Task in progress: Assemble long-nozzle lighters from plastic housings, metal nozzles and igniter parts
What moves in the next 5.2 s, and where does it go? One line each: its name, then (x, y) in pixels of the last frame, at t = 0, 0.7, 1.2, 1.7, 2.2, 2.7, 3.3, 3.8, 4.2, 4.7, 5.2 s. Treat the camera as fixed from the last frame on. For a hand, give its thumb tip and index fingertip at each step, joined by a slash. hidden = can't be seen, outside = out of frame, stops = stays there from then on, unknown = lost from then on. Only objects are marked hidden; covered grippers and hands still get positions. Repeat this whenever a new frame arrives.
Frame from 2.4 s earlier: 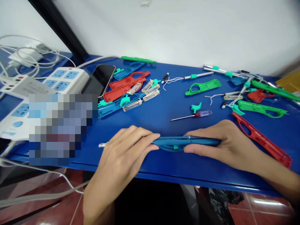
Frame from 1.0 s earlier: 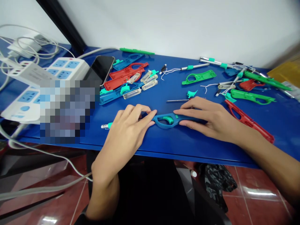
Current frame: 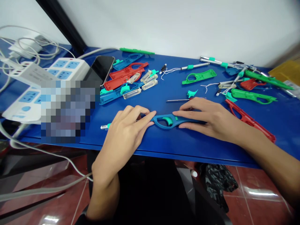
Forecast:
blue long-nozzle lighter: (159, 121) (159, 122) (159, 124) (171, 120) (183, 106) (184, 124) (158, 114) (146, 110) (123, 105) (121, 125) (139, 133)
left hand: (152, 122)/(158, 113) (152, 123)/(160, 116) (152, 121)/(155, 122) (159, 114)/(170, 116) (149, 112)/(149, 107) (175, 125)/(188, 121) (163, 112)/(169, 109) (160, 108)/(174, 108) (125, 86)/(140, 109) (112, 73)/(141, 111) unknown
right hand: (181, 126)/(170, 116) (180, 127)/(171, 118) (178, 127)/(170, 119) (179, 131)/(169, 121) (186, 117)/(179, 114) (187, 129)/(182, 115) (184, 131)/(179, 120) (182, 141)/(189, 151) (158, 161)/(178, 162) (159, 164)/(169, 177) outside/(124, 208)

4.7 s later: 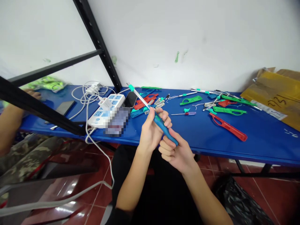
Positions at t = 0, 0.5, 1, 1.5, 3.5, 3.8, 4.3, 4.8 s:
blue long-nozzle lighter: (155, 116) (161, 118) (153, 136) (175, 129) (175, 141) (168, 123) (133, 124) (150, 113)
left hand: (155, 101)/(161, 112) (170, 119)/(163, 128) (136, 101)/(150, 99) (171, 115)/(182, 124) (171, 133)/(182, 140) (169, 126)/(177, 125) (141, 123)/(148, 124) (153, 119)/(159, 118)
right hand: (168, 128)/(174, 146) (161, 149)/(154, 155) (151, 152)/(158, 163) (168, 142)/(170, 155) (169, 148)/(168, 161) (180, 139)/(166, 149) outside unknown

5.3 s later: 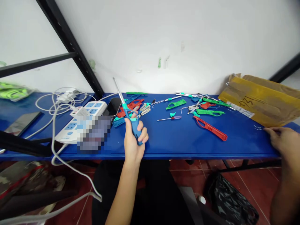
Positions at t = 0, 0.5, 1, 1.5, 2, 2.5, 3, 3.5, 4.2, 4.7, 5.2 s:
blue long-nozzle lighter: (128, 114) (134, 115) (127, 116) (131, 116) (133, 112) (132, 113) (132, 113) (125, 116) (133, 110) (135, 109) (135, 110)
small red and purple screwdriver: (170, 119) (170, 119) (170, 119) (170, 119) (170, 119) (170, 119) (170, 119) (170, 119) (170, 119) (170, 119) (165, 135)
left hand: (126, 115)/(136, 116) (136, 117)/(145, 118) (134, 117)/(143, 118) (135, 116)/(145, 117) (139, 119)/(146, 117) (138, 118)/(147, 117) (138, 118)/(147, 117) (128, 119)/(141, 117) (141, 122)/(147, 118) (137, 117)/(144, 117) (135, 117)/(145, 119)
right hand: (264, 129)/(267, 134) (258, 118)/(267, 131) (190, 138)/(191, 139) (147, 143)/(145, 146) (146, 144)/(143, 147) (147, 143)/(146, 146) (146, 141)/(147, 144) (145, 139)/(144, 140) (154, 136)/(151, 132) (177, 119)/(180, 118) (171, 131)/(167, 132)

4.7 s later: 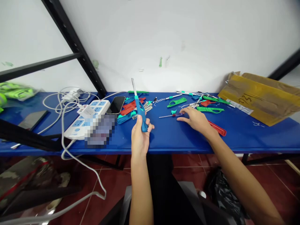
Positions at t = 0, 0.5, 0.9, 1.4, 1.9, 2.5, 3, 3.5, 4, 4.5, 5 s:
blue long-nozzle lighter: (139, 106) (139, 107) (140, 107) (141, 107) (143, 107) (144, 107) (146, 106) (143, 107) stops
small red and purple screwdriver: (172, 116) (168, 130) (170, 132) (170, 132) (170, 132) (172, 132) (170, 132) (169, 131) stops
left hand: (141, 113)/(147, 114) (139, 114)/(148, 116) (142, 114)/(148, 120) (142, 114)/(148, 123) (144, 115)/(147, 128) stops
right hand: (178, 117)/(182, 115) (173, 126)/(169, 128) (176, 128)/(174, 130) (176, 128)/(174, 131) (174, 131)/(172, 129) (176, 132)/(174, 130) (175, 133)/(173, 131) (169, 133)/(170, 130) (172, 128)/(176, 136) (173, 128)/(176, 136) (169, 129)/(172, 133)

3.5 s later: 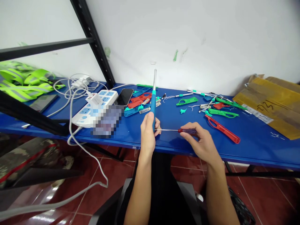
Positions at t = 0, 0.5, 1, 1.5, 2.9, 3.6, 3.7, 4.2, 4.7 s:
right hand: (179, 132)/(180, 129) (183, 127)/(186, 137) (184, 128)/(185, 137) (179, 129)/(181, 133) (182, 128)/(183, 136) (180, 130)/(180, 129) (180, 128)/(183, 137) (180, 129)/(181, 136) (176, 133)/(176, 133)

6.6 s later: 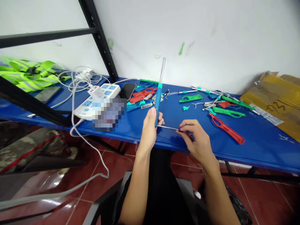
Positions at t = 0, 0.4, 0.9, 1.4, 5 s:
small red and purple screwdriver: (177, 129) (178, 130) (176, 132) (178, 135) (208, 121)
left hand: (156, 105)/(159, 116) (156, 105)/(158, 117) (155, 107)/(159, 117) (154, 121)/(158, 112) (155, 73)/(156, 76)
right hand: (179, 132)/(179, 130) (175, 135)/(176, 130) (176, 133)/(176, 135) (179, 131)/(183, 145) (224, 95)/(225, 83)

